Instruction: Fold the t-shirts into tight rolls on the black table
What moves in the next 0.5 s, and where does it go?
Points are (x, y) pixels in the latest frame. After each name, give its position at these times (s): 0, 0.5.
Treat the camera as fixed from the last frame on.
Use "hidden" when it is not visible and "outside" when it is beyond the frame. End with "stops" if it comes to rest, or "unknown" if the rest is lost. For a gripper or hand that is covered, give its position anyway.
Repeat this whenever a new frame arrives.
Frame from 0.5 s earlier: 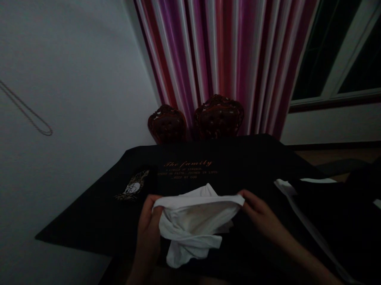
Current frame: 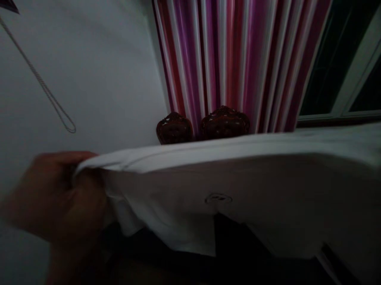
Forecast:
white t-shirt with round blue logo: (211, 220) (218, 239)

